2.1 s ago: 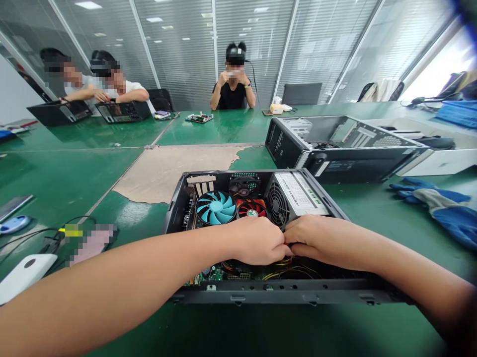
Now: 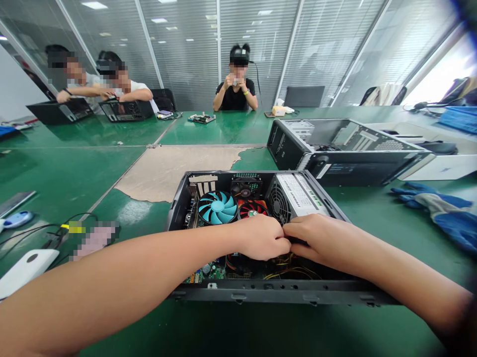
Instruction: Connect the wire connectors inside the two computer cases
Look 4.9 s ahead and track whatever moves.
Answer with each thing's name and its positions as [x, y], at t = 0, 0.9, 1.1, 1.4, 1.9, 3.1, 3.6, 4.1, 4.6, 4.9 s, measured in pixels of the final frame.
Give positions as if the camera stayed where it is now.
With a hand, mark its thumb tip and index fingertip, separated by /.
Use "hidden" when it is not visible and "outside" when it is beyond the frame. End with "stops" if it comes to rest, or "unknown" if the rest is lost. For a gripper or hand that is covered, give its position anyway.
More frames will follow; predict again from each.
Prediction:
left hand: [285, 245]/[271, 257] [286, 252]/[277, 272] [285, 255]/[272, 273] [283, 257]/[266, 270] [279, 256]/[262, 262] [278, 257]/[260, 263] [279, 257]/[261, 260] [282, 259]/[265, 265] [281, 258]/[274, 272] [280, 262]/[272, 271]
right hand: [290, 243]/[292, 247] [290, 243]/[299, 255] [291, 247]/[300, 257] [291, 247]/[300, 257] [287, 247]/[293, 256] [286, 248]/[293, 258] [287, 247]/[290, 255] [288, 248]/[291, 256] stops

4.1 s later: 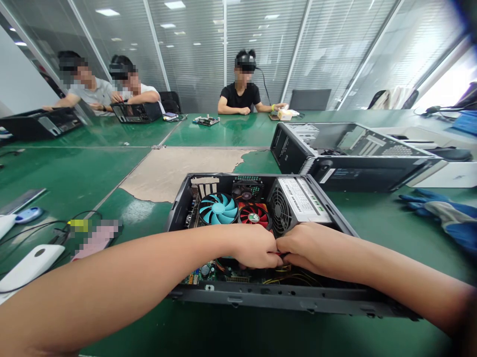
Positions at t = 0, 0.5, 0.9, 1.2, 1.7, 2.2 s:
left hand: [281, 264]/[264, 269] [279, 263]/[272, 276] [279, 266]/[270, 276] [285, 265]/[278, 276] [279, 265]/[275, 273] [279, 265]/[274, 274]

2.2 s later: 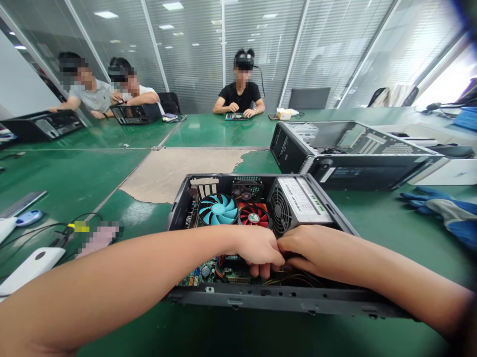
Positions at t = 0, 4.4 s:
left hand: [279, 266]/[274, 275] [282, 267]/[268, 267]

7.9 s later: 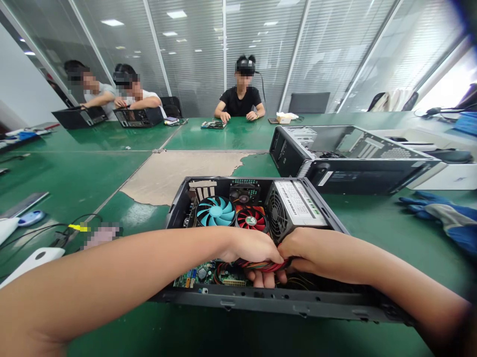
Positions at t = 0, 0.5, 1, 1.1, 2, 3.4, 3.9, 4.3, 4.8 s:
bundle of red, yellow and black power wires: [274, 266] [285, 266] [285, 264] [283, 265] [283, 266] [285, 266] [284, 271] [286, 268] [287, 265]
left hand: [282, 266]/[282, 285] [285, 276]/[273, 287] [282, 270]/[267, 271] [279, 270]/[264, 276] [280, 273]/[264, 275] [281, 269]/[268, 272] [275, 268]/[265, 268] [269, 264]/[263, 269] [264, 268]/[262, 273]

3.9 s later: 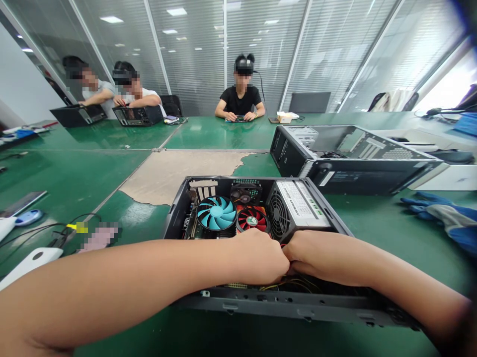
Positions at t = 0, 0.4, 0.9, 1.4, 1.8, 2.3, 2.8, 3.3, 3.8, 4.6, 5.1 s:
left hand: [277, 270]/[267, 269] [271, 266]/[265, 270] [266, 270]/[265, 274] [267, 269]/[265, 279] [266, 268]/[265, 276] [286, 278]/[273, 274] [290, 276]/[296, 296] [293, 279]/[284, 289] [289, 278]/[274, 280] [293, 279]/[283, 293] unknown

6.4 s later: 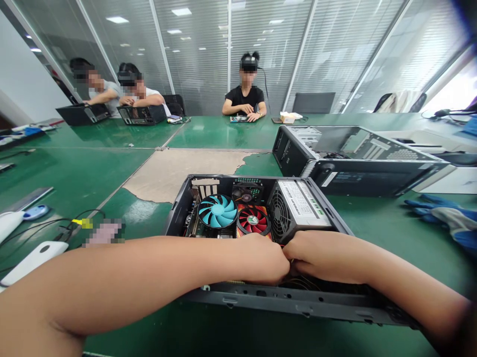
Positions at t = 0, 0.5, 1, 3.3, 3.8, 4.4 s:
left hand: [274, 274]/[269, 277] [289, 274]/[275, 273] [276, 268]/[273, 274] [272, 271]/[268, 278] [277, 270]/[274, 276] [272, 267]/[273, 273]

